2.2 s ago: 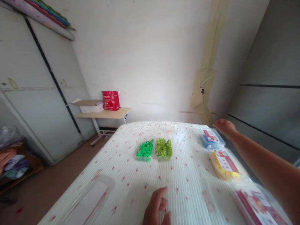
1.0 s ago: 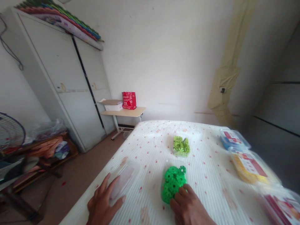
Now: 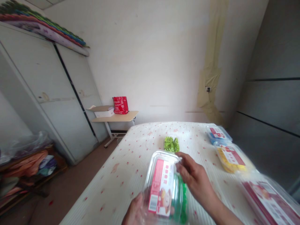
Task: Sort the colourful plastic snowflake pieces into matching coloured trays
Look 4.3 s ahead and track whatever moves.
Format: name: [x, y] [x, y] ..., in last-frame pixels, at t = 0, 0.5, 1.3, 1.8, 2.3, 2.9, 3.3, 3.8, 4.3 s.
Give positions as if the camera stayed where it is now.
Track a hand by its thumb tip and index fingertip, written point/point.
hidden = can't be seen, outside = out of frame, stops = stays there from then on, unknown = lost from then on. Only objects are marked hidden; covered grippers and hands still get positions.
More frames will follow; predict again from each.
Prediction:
clear tray of dark green snowflake pieces: [179, 199] [179, 199] [173, 194] stops
clear lid with red and white label: [162, 187] [173, 193] [172, 193] [172, 193] [174, 194] [175, 194] [175, 191] stops
right hand: [178, 164]/[174, 157] [186, 171]/[181, 166] [184, 168]/[185, 176] [184, 168]/[185, 175] [184, 168]/[184, 175] [183, 167]/[183, 172] [184, 166]/[183, 170] [183, 166]/[185, 175] [182, 166]/[185, 173]

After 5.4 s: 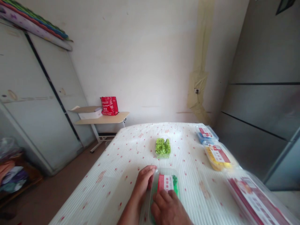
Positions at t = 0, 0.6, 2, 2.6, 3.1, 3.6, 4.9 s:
clear tray of dark green snowflake pieces: [165, 194] [187, 157] [189, 145] stops
clear tray of lime green pieces: [163, 148] [163, 148] [161, 151] [153, 195] [155, 201] [155, 201] [155, 198]
clear lid with red and white label: [165, 187] [187, 154] [189, 141] stops
plain clear plastic lid: hidden hidden hidden [103, 197] [103, 194] [146, 195] [154, 195]
left hand: [155, 169]/[157, 169] [154, 168]/[155, 169] [154, 168]/[156, 168] [106, 211]/[100, 191] [101, 201]/[106, 187] [128, 191]/[146, 187] [145, 169]/[143, 176]
right hand: [152, 209]/[156, 211] [183, 166]/[178, 163] [168, 160]/[166, 161] [163, 216]/[161, 217] [170, 183]/[167, 177] [161, 165]/[157, 159] [162, 168]/[165, 175]

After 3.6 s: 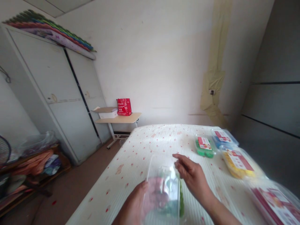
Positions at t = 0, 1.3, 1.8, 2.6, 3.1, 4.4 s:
plain clear plastic lid: [163, 189] [169, 193] stops
left hand: [148, 182]/[162, 182] [160, 167]/[158, 173] [159, 168]/[158, 174] [160, 167]/[159, 173] [159, 170]/[160, 172] [161, 171]/[161, 172]
right hand: [177, 164]/[172, 158] [176, 168]/[178, 175] [176, 169]/[177, 174] [177, 166]/[180, 175] [181, 180]/[185, 186] [182, 183]/[184, 189]

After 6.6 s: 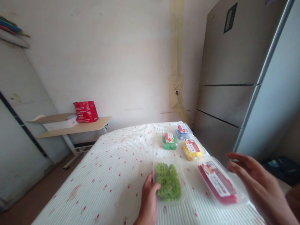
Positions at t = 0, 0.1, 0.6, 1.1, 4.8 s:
clear tray of lime green pieces: [168, 182] [174, 179] [182, 176] [182, 176] [106, 217]
plain clear plastic lid: [168, 180] [174, 178] [182, 174] [182, 174] [106, 215]
lidded tray of red pieces: [217, 182] [217, 182] [217, 182] [218, 182] [204, 175]
left hand: [161, 185]/[160, 170] [167, 182]/[166, 167] [175, 178]/[174, 164] [173, 177]/[166, 163] [85, 222]/[83, 219]
right hand: [230, 163]/[227, 157] [235, 164]/[232, 158] [228, 166]/[226, 162] [223, 168]/[221, 163] unknown

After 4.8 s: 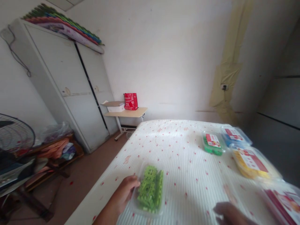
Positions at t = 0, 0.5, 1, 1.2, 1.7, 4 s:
clear tray of dark green snowflake pieces: [213, 144] [213, 144] [213, 144] [213, 144] [213, 144] [198, 142]
clear tray of lime green pieces: [150, 188] [144, 193] [145, 194] [147, 192] stops
clear lid with red and white label: [213, 140] [213, 140] [213, 140] [213, 140] [213, 140] [198, 138]
plain clear plastic lid: [150, 186] [143, 191] [144, 192] [146, 190] stops
lidded tray of red pieces: [286, 206] [262, 203] [243, 200] [204, 172] [161, 148] [115, 171]
left hand: [138, 184]/[136, 181] [134, 186]/[132, 182] [135, 185]/[134, 182] [132, 171]/[134, 170] [149, 148]/[148, 149] [104, 172]/[109, 161]

